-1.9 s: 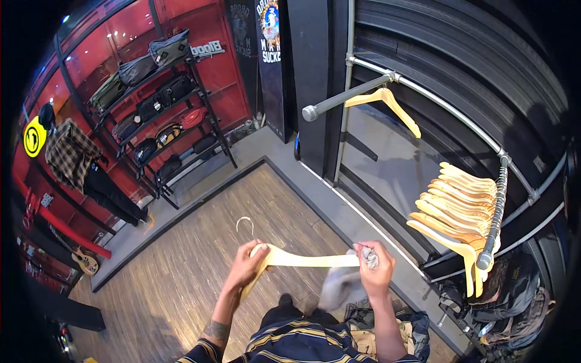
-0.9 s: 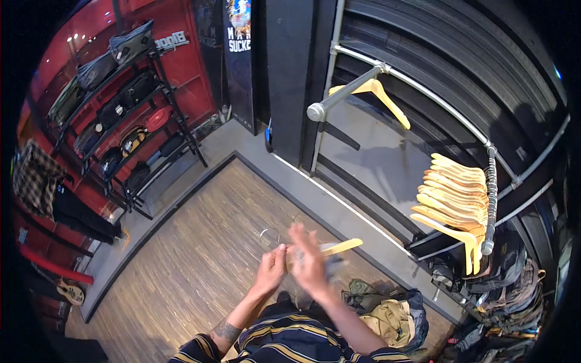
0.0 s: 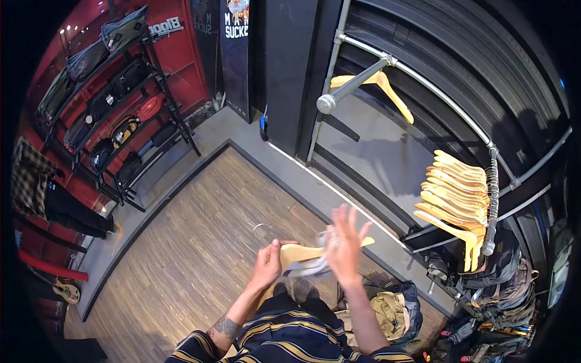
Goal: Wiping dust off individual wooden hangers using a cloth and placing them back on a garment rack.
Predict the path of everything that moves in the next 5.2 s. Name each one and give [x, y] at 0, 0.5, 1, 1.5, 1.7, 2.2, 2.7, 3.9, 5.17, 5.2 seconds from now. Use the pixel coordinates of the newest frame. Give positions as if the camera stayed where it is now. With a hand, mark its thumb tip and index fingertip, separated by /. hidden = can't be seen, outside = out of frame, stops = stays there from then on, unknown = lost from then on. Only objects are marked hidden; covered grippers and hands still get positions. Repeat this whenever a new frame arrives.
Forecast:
grey cloth: [310, 265] [352, 262] [348, 271] [386, 306] [395, 301] [441, 290] [445, 295] [396, 291] [401, 156] [402, 152]
wooden hanger: [289, 254] [290, 255] [310, 261] [426, 269] [452, 282] [482, 259] [475, 245] [471, 243] stops
left hand: [278, 240]/[293, 246] [279, 241]/[293, 247] [286, 243]/[300, 253] [366, 265]/[361, 259] [396, 269]/[398, 262] [414, 242]/[418, 234] [407, 231]/[407, 223] [360, 256]/[364, 249] [287, 198]/[288, 189] [288, 196]/[288, 188]
right hand: [332, 230]/[337, 210] [295, 250]/[297, 229] [353, 271]/[356, 262] [402, 294]/[406, 294] [415, 304]/[417, 306] [456, 285]/[454, 288] [458, 278]/[460, 279] [402, 273]/[401, 281] [406, 115]/[414, 116] [403, 116]/[413, 114]

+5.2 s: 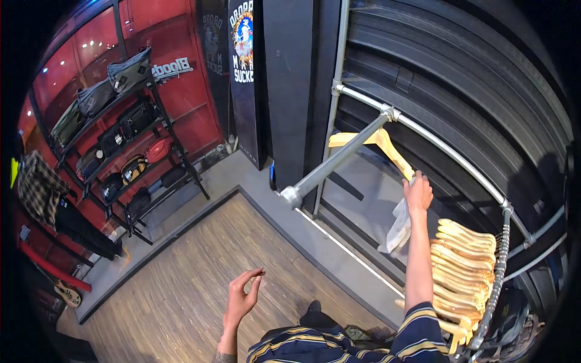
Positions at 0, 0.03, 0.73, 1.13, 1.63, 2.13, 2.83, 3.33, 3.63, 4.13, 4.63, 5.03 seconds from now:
grey cloth: [398, 227] [399, 222] [406, 201] [368, 238] [309, 348] [227, 360] [270, 315] [226, 340] [255, 326] [270, 335] [257, 332] [221, 310]
wooden hanger: [379, 138] [380, 138] [359, 154] [316, 223] [256, 311] [213, 307] [209, 333] [204, 343] [202, 334] [207, 333] [233, 337] [233, 330]
left hand: [259, 278]/[261, 269] [260, 276]/[262, 268] [285, 257]/[286, 252] [278, 271]/[279, 265] [241, 314]/[239, 301] [196, 304]/[222, 308] [195, 326]/[216, 335] [206, 338]/[211, 347] [191, 325]/[203, 335] [196, 327]/[208, 330] [213, 324]/[226, 317] [215, 317]/[227, 307]
right hand: [406, 180]/[416, 180] [404, 180]/[415, 177] [397, 167]/[396, 164] [364, 225]/[360, 214] [296, 325]/[294, 317] [234, 362]/[251, 334] [235, 318]/[238, 318] [212, 355]/[227, 329] [242, 338]/[256, 324] [262, 332]/[270, 324] [233, 343]/[238, 323] [217, 329]/[225, 307]

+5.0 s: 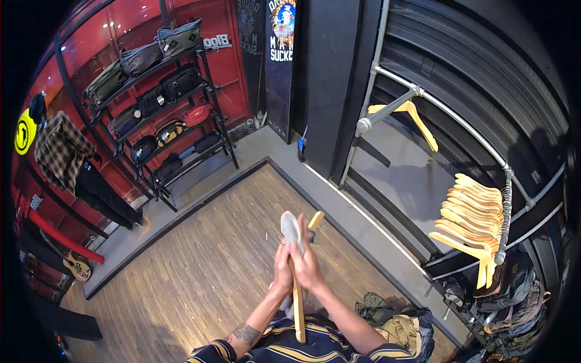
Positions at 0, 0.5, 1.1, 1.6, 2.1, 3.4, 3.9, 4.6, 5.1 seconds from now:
grey cloth: [291, 232] [278, 231] [277, 274] [278, 286] [274, 288] [278, 302] [339, 229] [396, 336] [434, 335]
wooden hanger: [296, 259] [280, 239] [270, 231] [251, 231] [249, 234] [262, 235] [327, 245] [410, 284] [488, 286]
left hand: [283, 242]/[293, 234] [260, 238]/[271, 225] [249, 228]/[261, 228] [231, 229]/[247, 222] [229, 231]/[241, 236] [247, 233]/[251, 237] [302, 246]/[307, 257] [390, 272]/[389, 270] [435, 261]/[438, 253]
right hand: [287, 251]/[293, 232] [277, 251]/[293, 225] [278, 290]/[283, 263] [279, 306]/[282, 276] [278, 304]/[275, 278] [289, 315]/[278, 292] [385, 216]/[365, 206] [404, 315]/[404, 311] [455, 327]/[455, 325]

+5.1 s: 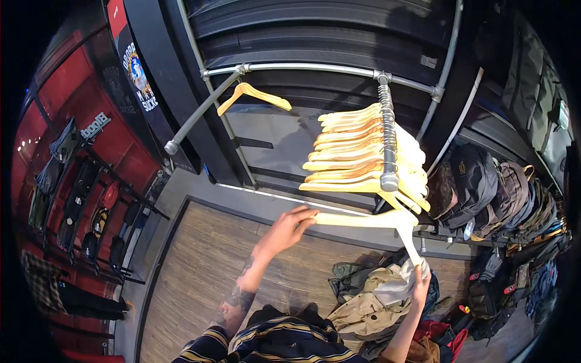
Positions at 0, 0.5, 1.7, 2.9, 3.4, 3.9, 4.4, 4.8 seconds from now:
grey cloth: [398, 284] [409, 267] [279, 192] [303, 113] [271, 160] [250, 252] [205, 237] [202, 260]
wooden hanger: [400, 220] [381, 198] [373, 184] stops
wooden hanger: [243, 89] [243, 89] [243, 89] [233, 112] [214, 173] [206, 221] [220, 258] [203, 276]
left hand: [312, 223]/[315, 213] [299, 218]/[298, 214] [229, 207]/[233, 207] [221, 208]/[225, 207] [230, 226]/[236, 226] [220, 234]/[218, 222] [230, 272]/[228, 253] [210, 282]/[209, 263]
right hand: [417, 266]/[418, 262] [418, 238]/[420, 237] [274, 170]/[284, 177] [283, 105]/[286, 100] [261, 149]/[262, 144] [243, 249]/[244, 236] [215, 252]/[206, 232] [205, 271]/[198, 261]

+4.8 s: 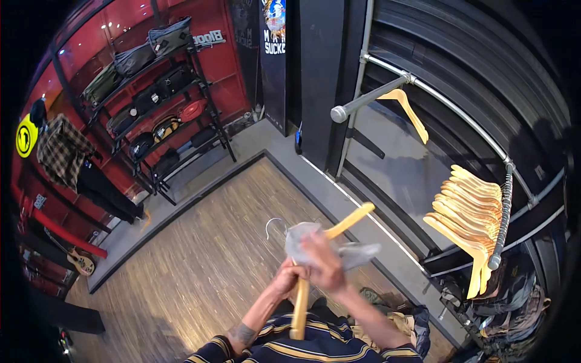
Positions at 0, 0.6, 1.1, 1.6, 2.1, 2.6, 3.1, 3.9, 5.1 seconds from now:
grey cloth: [316, 245] [256, 233] [239, 229] [241, 231] [262, 244] [298, 195] [264, 247] [349, 190] [262, 231]
wooden hanger: [303, 259] [237, 210] [227, 215] [221, 211] [217, 204] [252, 213] [223, 203] [263, 228] [256, 214]
left hand: [299, 264]/[303, 243] [220, 226]/[241, 200] [213, 220]/[228, 201] [204, 218]/[214, 199] [206, 213]/[215, 193] [238, 219]/[259, 200] [208, 210]/[220, 190] [258, 220]/[282, 219] [234, 205]/[248, 219]
right hand: [313, 257]/[309, 243] [246, 255]/[243, 228] [245, 245]/[245, 219] [253, 255]/[245, 231] [267, 259]/[253, 240] [312, 162]/[304, 134] [273, 267]/[258, 249] [358, 198]/[355, 189] [268, 253]/[262, 229]

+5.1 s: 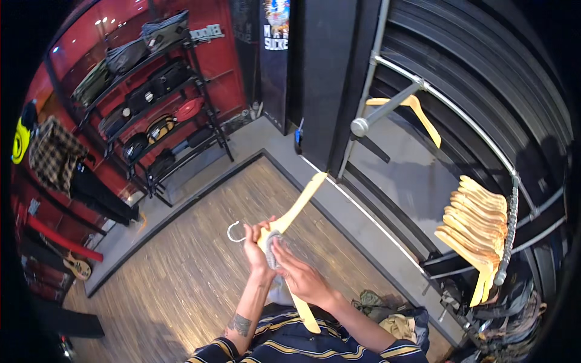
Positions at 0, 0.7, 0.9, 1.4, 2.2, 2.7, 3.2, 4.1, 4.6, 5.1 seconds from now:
grey cloth: [274, 251] [384, 325] [394, 334] [441, 338] [423, 330] [430, 210] [451, 150] [426, 139] [404, 214] [389, 209]
wooden hanger: [270, 236] [387, 264] [426, 282] [481, 288] [481, 274] [481, 274] hidden hidden hidden hidden
wooden hanger: [411, 101] [411, 101] [411, 101] [411, 101] [411, 101] [411, 101] [417, 107] [383, 111] [349, 187] [332, 214]
left hand: [241, 222]/[257, 237] [375, 257]/[369, 249] [376, 268]/[373, 259] [438, 269]/[445, 264] [406, 244]/[403, 239] [406, 194]/[405, 189] [375, 206]/[372, 202] [356, 203]/[355, 206] [355, 210]/[345, 206] [322, 225]/[338, 227]
right hand: [281, 274]/[274, 250] [404, 322]/[403, 320] [423, 334]/[425, 331] [463, 332]/[458, 332] [433, 314]/[427, 322] [434, 178]/[441, 170] [432, 134]/[437, 131] [403, 122]/[406, 124] [370, 208]/[372, 205] [406, 198]/[391, 186]

